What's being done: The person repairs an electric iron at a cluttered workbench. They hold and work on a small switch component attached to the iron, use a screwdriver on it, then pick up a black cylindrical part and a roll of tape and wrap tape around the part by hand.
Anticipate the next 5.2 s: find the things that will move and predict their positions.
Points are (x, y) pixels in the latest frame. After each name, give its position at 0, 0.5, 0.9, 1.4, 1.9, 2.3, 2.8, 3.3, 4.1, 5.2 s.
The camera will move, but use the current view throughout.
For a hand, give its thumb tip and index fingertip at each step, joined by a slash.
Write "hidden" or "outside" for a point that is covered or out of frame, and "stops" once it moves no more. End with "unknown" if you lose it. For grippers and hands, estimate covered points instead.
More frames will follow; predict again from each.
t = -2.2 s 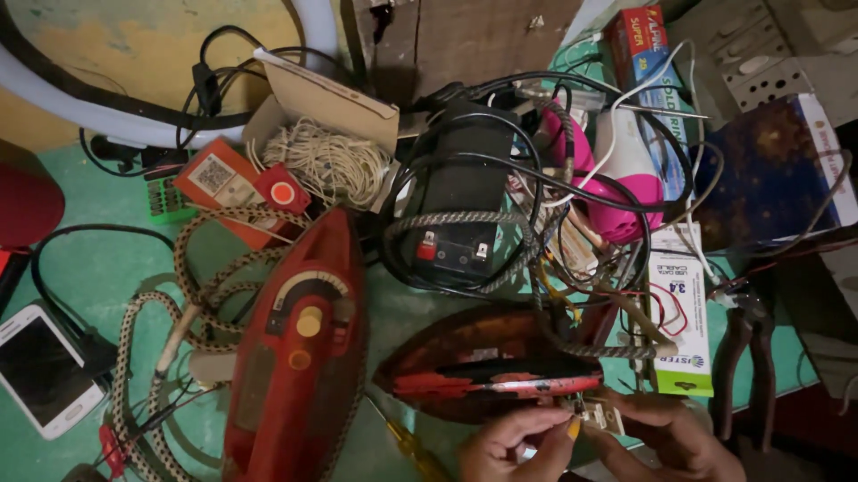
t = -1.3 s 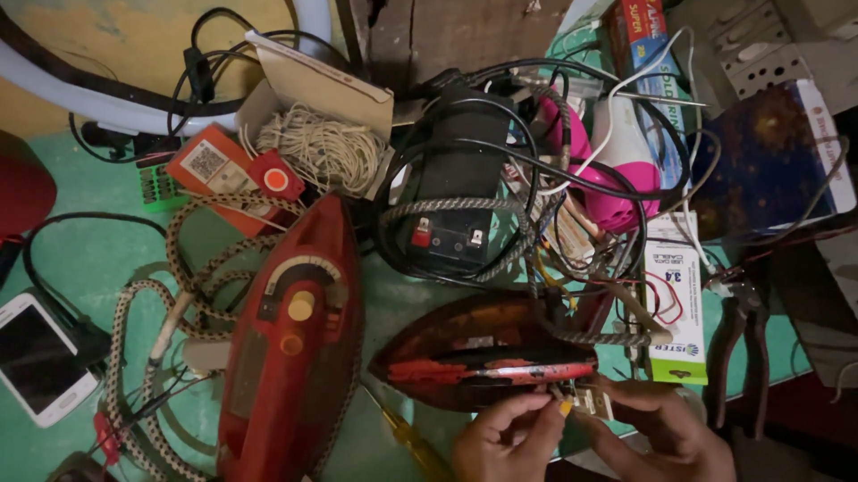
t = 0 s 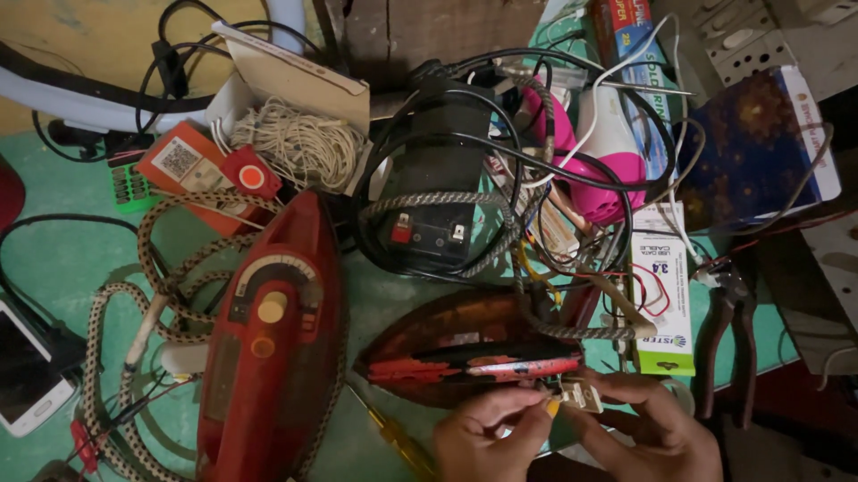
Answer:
left hand: (546, 411)/(540, 400) (529, 411)/(529, 396) (541, 418)/(544, 392) (546, 409)/(544, 396) (543, 405)/(540, 388) (544, 409)/(536, 388) (546, 403)/(541, 389) (545, 407)/(540, 397) (528, 414)/(538, 393) (546, 403)/(543, 386)

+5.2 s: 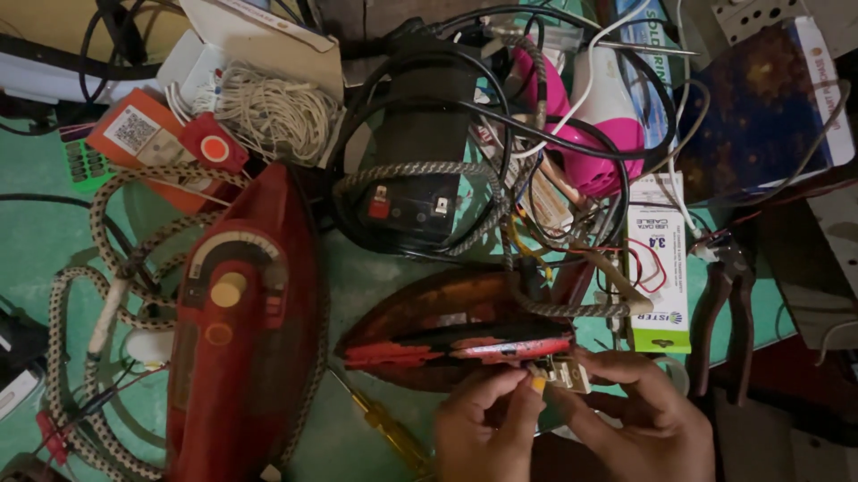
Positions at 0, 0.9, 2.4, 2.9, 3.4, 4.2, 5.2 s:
yellow-handled screwdriver: (379, 419) (379, 419) (379, 419) (239, 471) (450, 416) (520, 405) (466, 417)

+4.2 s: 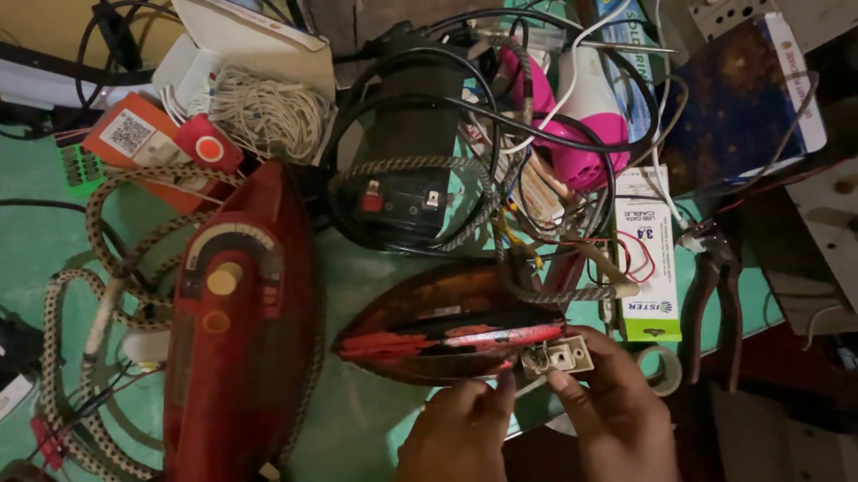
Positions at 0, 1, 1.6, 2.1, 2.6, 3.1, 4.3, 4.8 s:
yellow-handled screwdriver: (520, 391) (468, 404) (453, 409) (447, 406) (448, 400) (493, 402) (472, 406) (460, 410)
left hand: (500, 412)/(512, 380) (497, 416)/(501, 365) (497, 418)/(492, 368) (504, 418)/(498, 373) (504, 408)/(500, 369) (498, 431)/(504, 381) (486, 418)/(506, 366) (490, 420)/(506, 369)

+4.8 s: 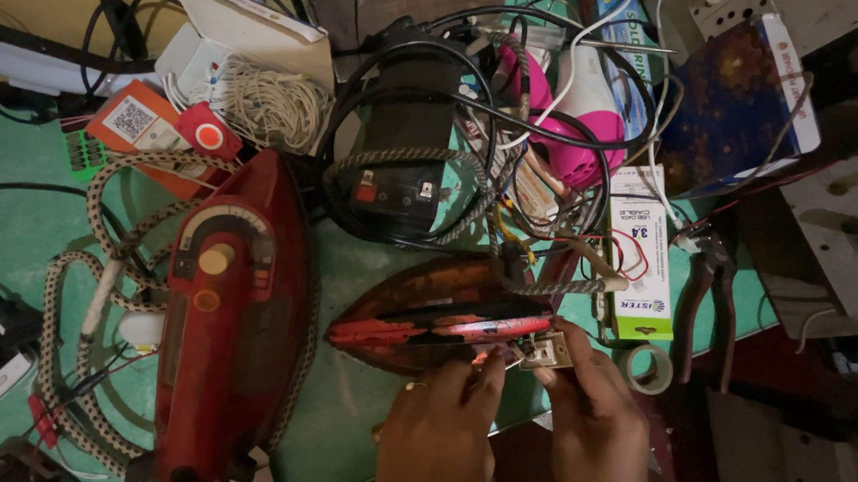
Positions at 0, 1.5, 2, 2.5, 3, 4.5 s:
yellow-handled screwdriver: (449, 399) (415, 388) (413, 382) (414, 375) (405, 404) (436, 393)
left hand: (478, 407)/(495, 356) (488, 422)/(492, 366) (487, 412)/(495, 363) (480, 390)/(492, 355) (481, 436)/(489, 399) (456, 412)/(476, 360)

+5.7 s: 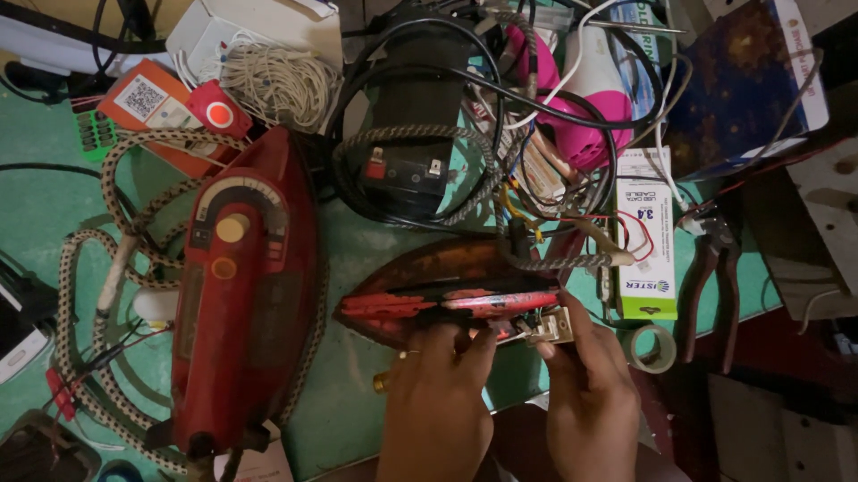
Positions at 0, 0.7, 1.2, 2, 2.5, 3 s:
yellow-handled screwdriver: (446, 360) (431, 357) (433, 355) (434, 353) (390, 356) (355, 358)
left hand: (470, 377)/(490, 325) (490, 360)/(484, 335) (498, 369)/(494, 326) (501, 371)/(510, 330) (360, 419)/(367, 366) (351, 373)/(339, 331)
right hand: (548, 345)/(568, 298) (545, 348)/(567, 297) (544, 349)/(565, 297) (545, 349)/(566, 295) (533, 356)/(566, 304) (530, 357)/(562, 337)

